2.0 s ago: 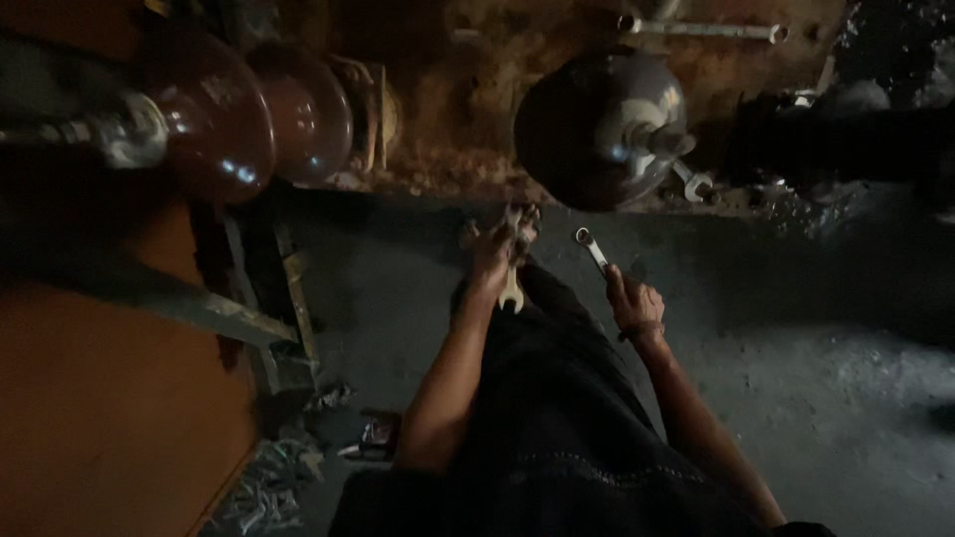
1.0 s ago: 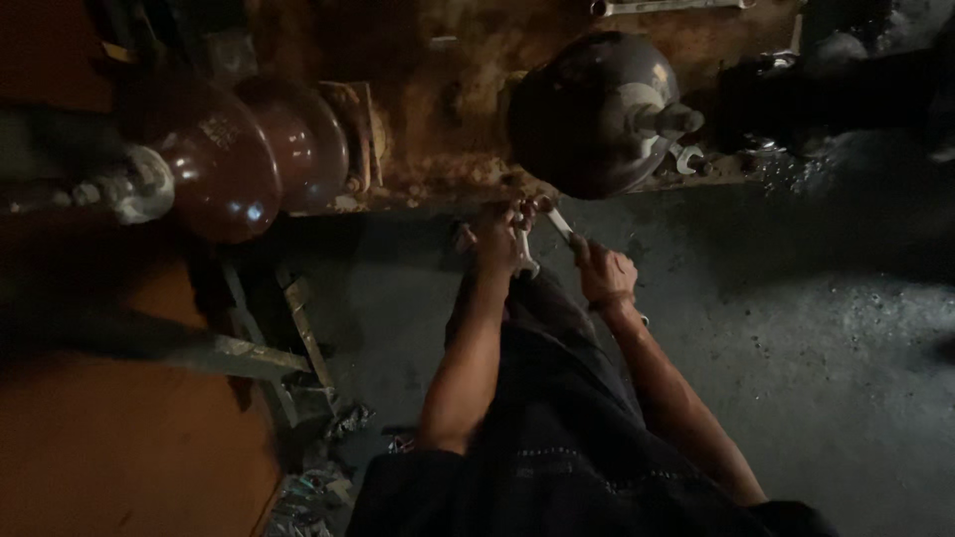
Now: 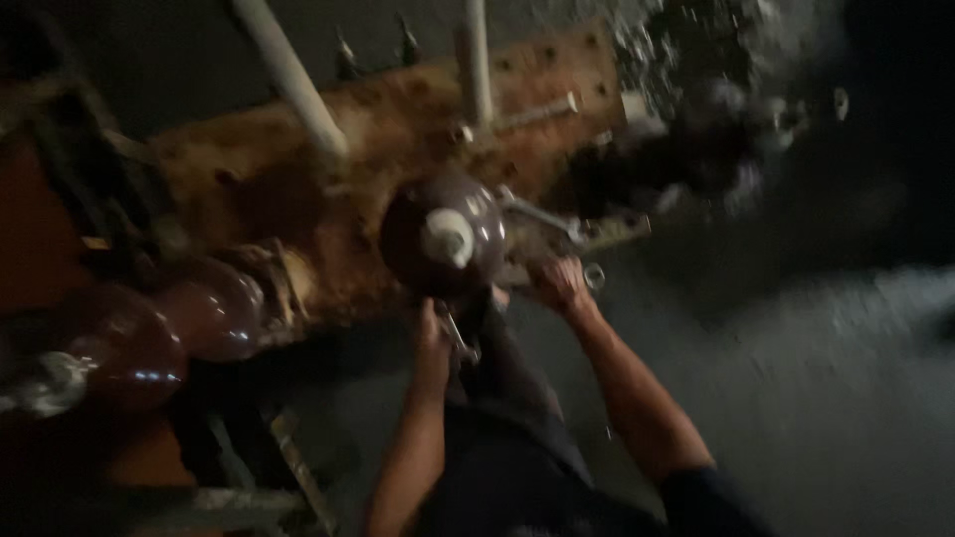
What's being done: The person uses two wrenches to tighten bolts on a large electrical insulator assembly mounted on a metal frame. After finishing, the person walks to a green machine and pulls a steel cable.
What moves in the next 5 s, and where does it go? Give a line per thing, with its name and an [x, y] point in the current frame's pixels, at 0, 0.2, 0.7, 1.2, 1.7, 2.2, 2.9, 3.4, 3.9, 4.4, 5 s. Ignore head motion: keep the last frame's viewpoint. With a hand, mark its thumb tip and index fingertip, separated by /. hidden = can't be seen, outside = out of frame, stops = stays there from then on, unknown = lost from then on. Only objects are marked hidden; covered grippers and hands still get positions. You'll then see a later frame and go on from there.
silver open-end wrench: [458, 337] [453, 331] [451, 325] [454, 332] [453, 322] [448, 328] [482, 296] [478, 299] [483, 298] [485, 293] [491, 291]
silver ring wrench: [540, 276] [502, 311] [490, 294] [487, 297] [480, 286] [519, 239] stops
left hand: [431, 279]/[435, 276] [429, 274]/[434, 274] [431, 261]/[432, 256] [426, 273]/[426, 259] [429, 268]/[432, 260] [406, 281]/[419, 264] [420, 258]/[436, 259] [429, 259]/[444, 258] stops
right hand: [513, 275]/[526, 254] [503, 321]/[515, 308] [511, 302]/[520, 293] [499, 307]/[510, 297] [502, 295]/[504, 288] [508, 235]/[514, 217] [517, 226]/[514, 202] [512, 228]/[511, 218] [512, 233]/[509, 220] [509, 239]/[500, 222] [507, 232]/[504, 213]

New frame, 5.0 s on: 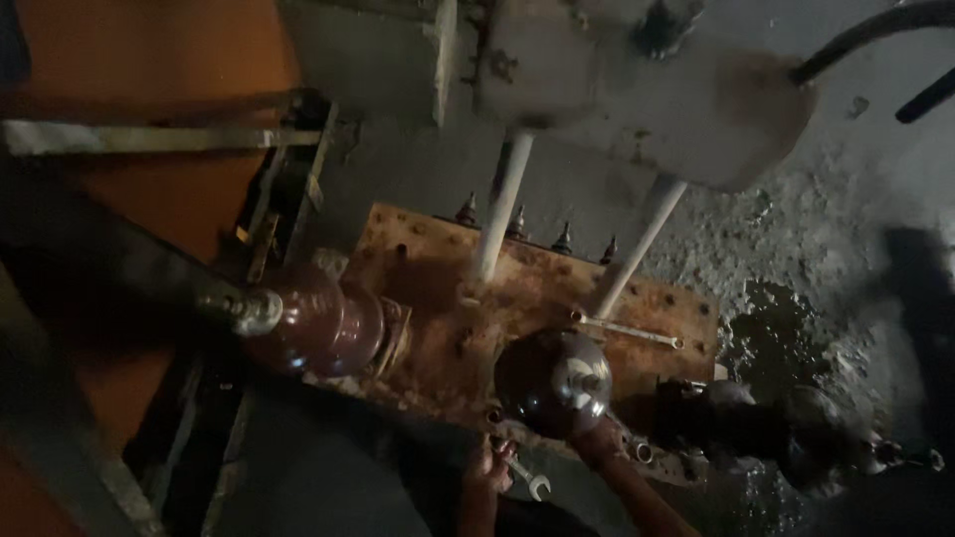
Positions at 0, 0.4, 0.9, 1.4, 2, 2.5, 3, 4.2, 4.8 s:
silver open-end wrench: [524, 473] [519, 472] [514, 482] [492, 502] [469, 457] [506, 450] [506, 450] hidden hidden
silver ring wrench: [570, 436] [570, 437] [568, 439] [566, 483] [591, 440] [542, 380] [523, 385] hidden hidden
left hand: [486, 408]/[501, 417] [491, 413]/[499, 411] [470, 414]/[486, 418] [444, 429]/[467, 441] [461, 358]/[465, 365] [462, 340]/[462, 340] [545, 534]/[539, 523] [815, 334]/[806, 335] [702, 212]/[692, 223]
right hand: [563, 426]/[568, 408] [563, 429]/[566, 417] [555, 433]/[568, 431] [562, 493]/[572, 486] [587, 480]/[595, 469] [554, 431]/[555, 400] outside [945, 383]/[940, 398] [837, 95]/[839, 101]

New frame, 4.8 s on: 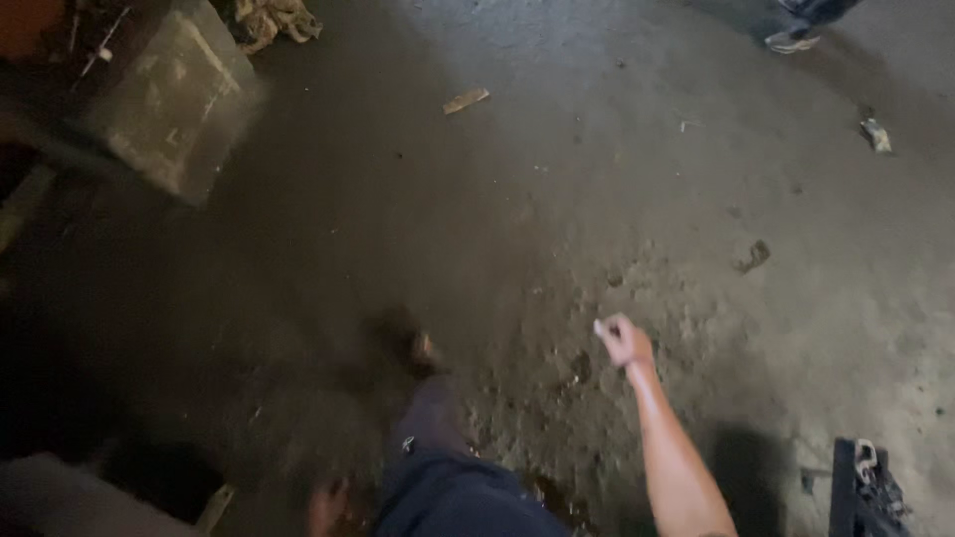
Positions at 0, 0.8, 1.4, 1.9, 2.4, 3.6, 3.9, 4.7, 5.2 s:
left hand: [361, 452]/[357, 456] [411, 47]/[407, 52] outside outside outside outside outside outside outside
right hand: [592, 326]/[604, 328] [572, 141]/[581, 158] outside outside outside outside outside outside outside

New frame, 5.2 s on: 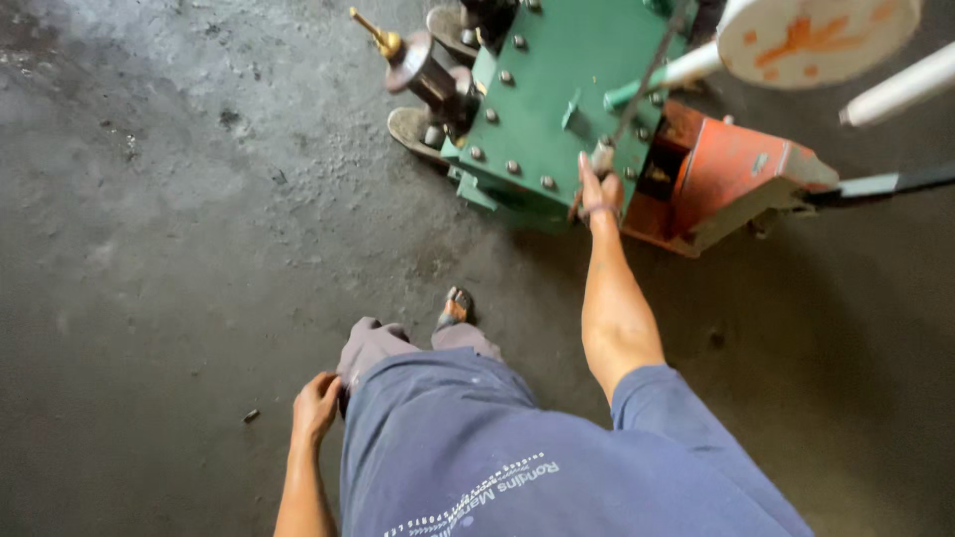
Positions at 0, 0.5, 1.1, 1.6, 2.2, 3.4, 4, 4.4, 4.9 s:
steel cable with looped end: [633, 107] [697, 145] [675, 183] [655, 185] [501, 160] [456, 117] [462, 47] [468, 1] [577, 36]
left hand: [340, 376]/[337, 372] [257, 310]/[259, 311] [292, 385]/[294, 385] [303, 373]/[304, 372] [413, 196]/[406, 164] [350, 114]/[346, 82] [332, 14]/outside outside outside
right hand: [581, 161]/[594, 172] [608, 180]/[606, 206] [606, 196]/[603, 219] [561, 221]/[564, 233] [390, 225]/[398, 217] [439, 318]/[446, 325] [425, 307]/[431, 328] [429, 393]/[433, 413] [381, 269]/[383, 286]

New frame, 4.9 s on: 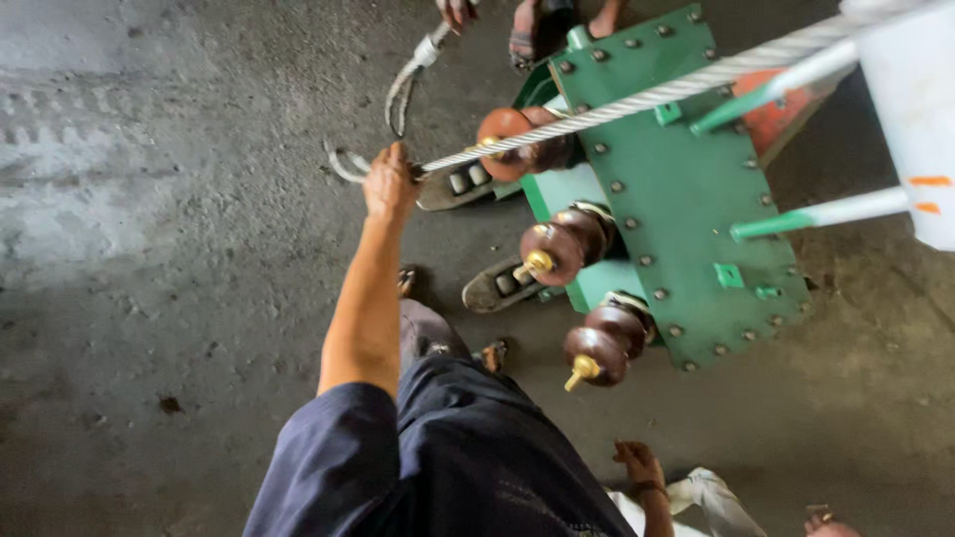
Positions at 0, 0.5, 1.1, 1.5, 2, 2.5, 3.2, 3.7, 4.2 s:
steel cable with looped end: [575, 122] [588, 75] [643, 140] [611, 128] [587, 123] [639, 146] [658, 147] [632, 140] [632, 140]
left hand: [423, 175]/[400, 146] [465, 133]/[438, 73] [497, 156]/[507, 148] [488, 146]/[501, 139] [489, 140]/[508, 131] [506, 145]/[531, 133] [499, 146]/[504, 133] [389, 221]/[389, 218] [490, 324]/[489, 317]
right hand: [615, 431]/[618, 434] [553, 417]/[558, 424] [524, 433]/[526, 444] [507, 431]/[509, 440] [496, 439]/[498, 449] [490, 441]/[489, 450] [471, 431]/[470, 444] [454, 444]/[456, 457] [531, 484]/[527, 491]

